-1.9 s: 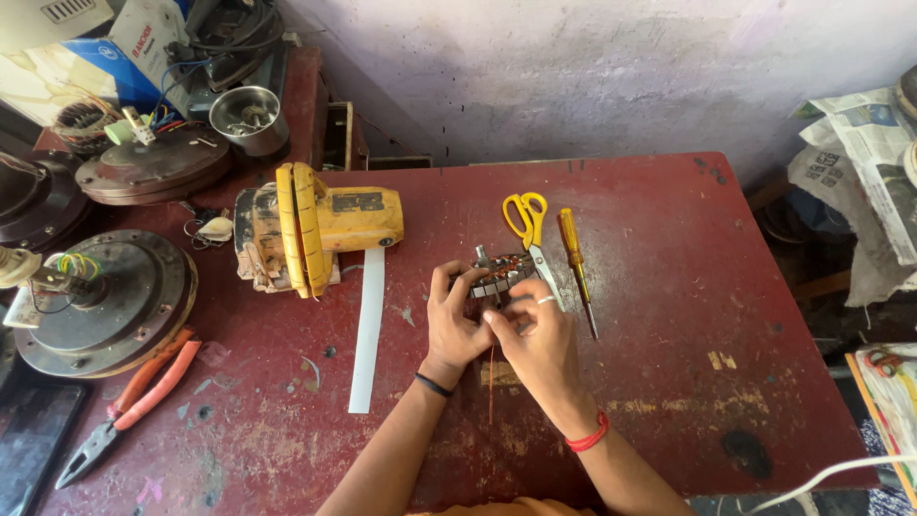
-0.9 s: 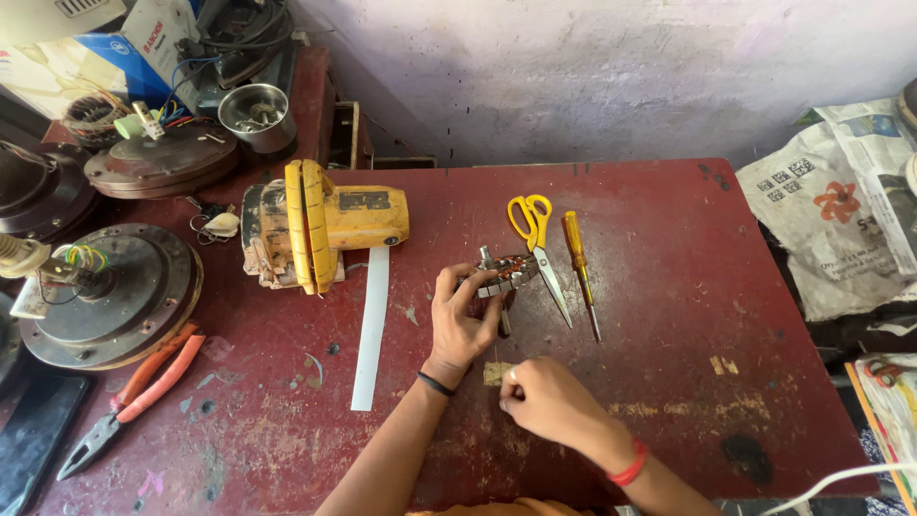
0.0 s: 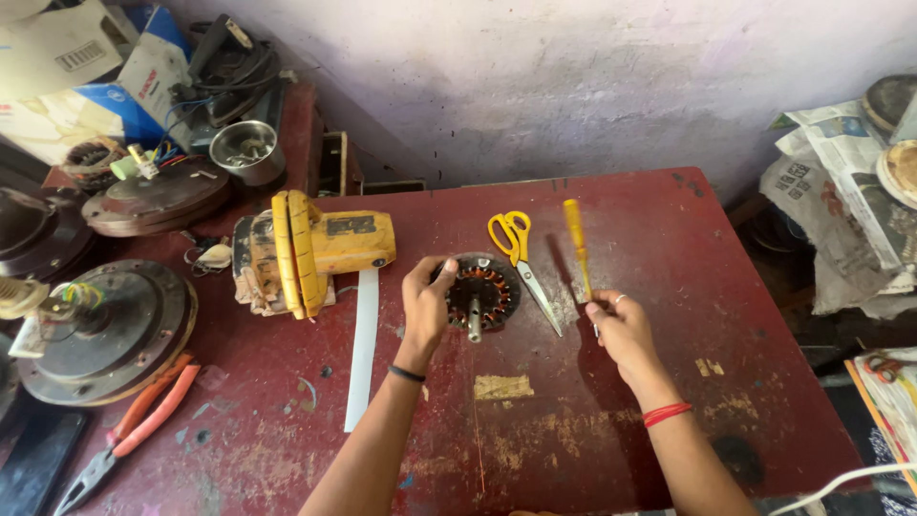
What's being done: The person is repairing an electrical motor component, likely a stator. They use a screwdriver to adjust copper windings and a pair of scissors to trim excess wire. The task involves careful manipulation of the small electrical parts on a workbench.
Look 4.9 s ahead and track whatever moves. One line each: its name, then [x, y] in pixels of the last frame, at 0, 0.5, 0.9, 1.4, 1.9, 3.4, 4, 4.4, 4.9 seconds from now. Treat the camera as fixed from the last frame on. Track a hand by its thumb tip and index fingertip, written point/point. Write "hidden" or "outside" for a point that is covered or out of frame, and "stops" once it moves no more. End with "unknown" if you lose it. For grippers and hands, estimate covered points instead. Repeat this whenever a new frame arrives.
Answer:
round motor stator with shaft: [477, 294] [493, 292] [494, 289] [495, 291] [494, 293] [493, 361] [496, 346] [482, 301] [482, 310]
yellow-handled screwdriver: [582, 258] [634, 250] [591, 239] [567, 233] [591, 238] [526, 265] [618, 274] [593, 283] [564, 279]
left hand: [451, 262]/[457, 265] [482, 262]/[488, 246] [496, 279]/[490, 249] [497, 278]/[492, 251] [500, 279]/[493, 255] [483, 375]/[484, 351] [501, 351]/[477, 351] [491, 300]/[464, 304] [487, 324]/[461, 303]
right hand: [588, 308]/[583, 303] [557, 265]/[555, 261] [526, 259]/[532, 252] [515, 259]/[516, 256] [523, 259]/[522, 260] [499, 332]/[505, 332] [569, 302]/[568, 304] [568, 325]/[569, 322] [558, 312]/[575, 302]

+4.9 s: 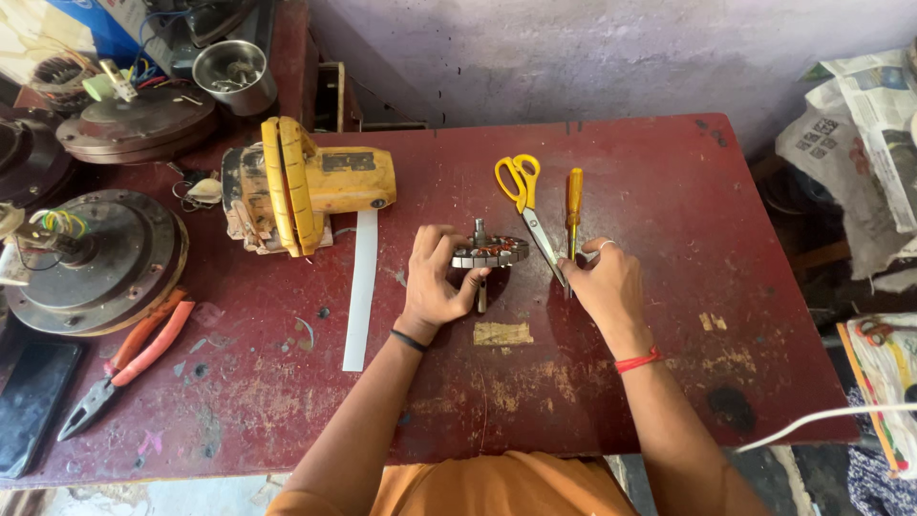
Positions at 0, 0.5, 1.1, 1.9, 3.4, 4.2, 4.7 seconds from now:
thin copper wire strand: [486, 394] [486, 394] [514, 364] [487, 327] [482, 258] [477, 261] [475, 260]
left hand: [490, 268]/[464, 246] [473, 266]/[437, 265] [465, 301]/[464, 294] [480, 330]/[485, 346] [480, 260]/[485, 295] [473, 274]/[482, 307] [468, 276]/[475, 311]
right hand: [564, 261]/[581, 250] [493, 264]/[482, 246] [498, 268]/[501, 256] [487, 300]/[486, 295] [496, 276]/[497, 256] [492, 280]/[486, 248] [490, 280]/[481, 246]

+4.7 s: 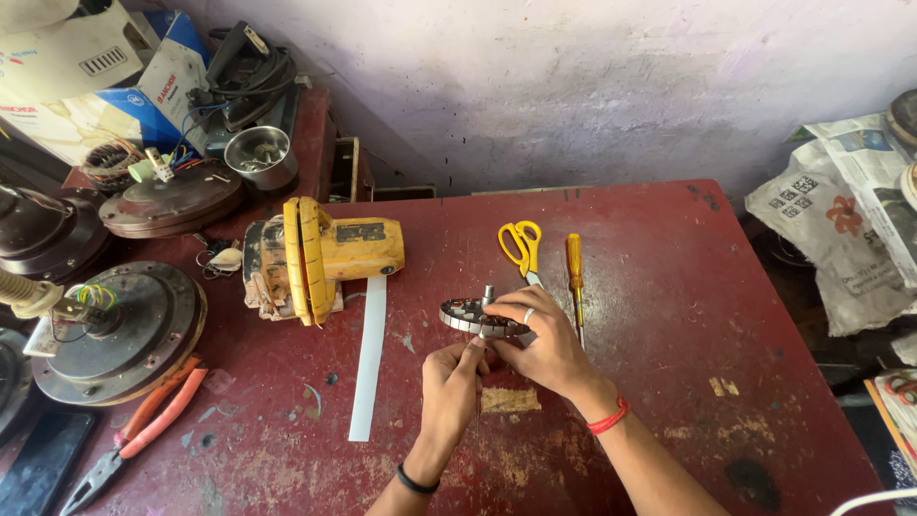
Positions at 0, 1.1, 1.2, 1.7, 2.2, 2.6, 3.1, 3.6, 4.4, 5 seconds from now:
thin copper wire strand: [479, 341] hidden hidden [472, 347] [471, 355] [474, 381] [472, 352] [481, 334] [484, 341] [474, 350]
left hand: [476, 339]/[483, 374] [478, 347]/[480, 359] [484, 343]/[484, 353] [464, 357]/[476, 341] [460, 374]/[477, 361] [458, 418]/[475, 407] [468, 354]/[479, 365] [480, 324]/[497, 353] [482, 336]/[496, 361] [465, 375]/[480, 356]
right hand: [497, 343]/[487, 310] [493, 338]/[495, 315] [494, 338]/[496, 315] [493, 342]/[497, 320] [489, 338]/[489, 315] [486, 343]/[491, 319] [494, 354]/[495, 347] [504, 341]/[502, 319] [500, 339]/[494, 307] [490, 341]/[495, 309]

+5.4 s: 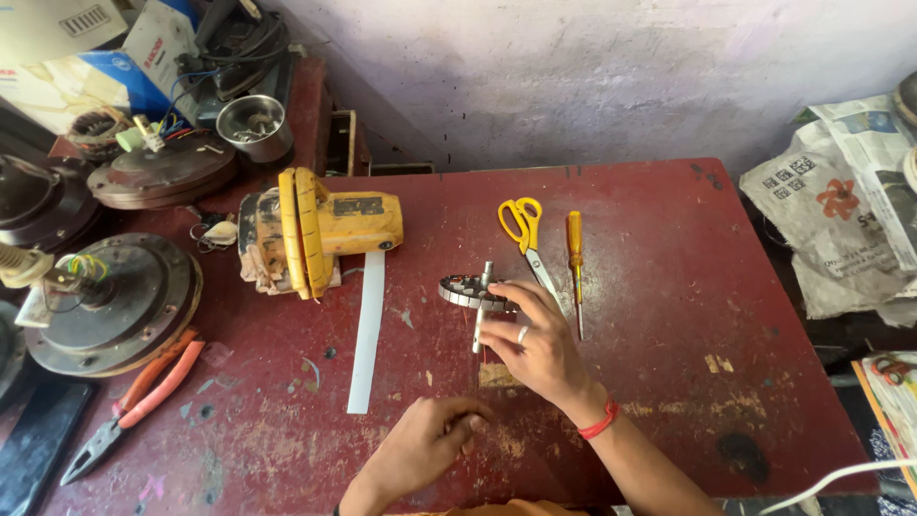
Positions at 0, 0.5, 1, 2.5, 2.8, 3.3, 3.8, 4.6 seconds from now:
thin copper wire strand: [470, 365] [463, 336] [479, 318] [462, 329] [462, 339] hidden hidden hidden
left hand: [467, 425]/[487, 415] [458, 344]/[473, 369] [481, 314]/[492, 343] [447, 347]/[463, 335] [451, 364]/[463, 352] [464, 288]/[475, 269] [466, 249]/[470, 246] [477, 259]/[476, 258]
right hand: [480, 339]/[481, 322] [483, 342]/[484, 333] [503, 324]/[508, 307] [490, 317]/[487, 293] [485, 319]/[481, 294] [482, 298]/[480, 275] [484, 264]/[480, 239] [491, 262]/[495, 242]

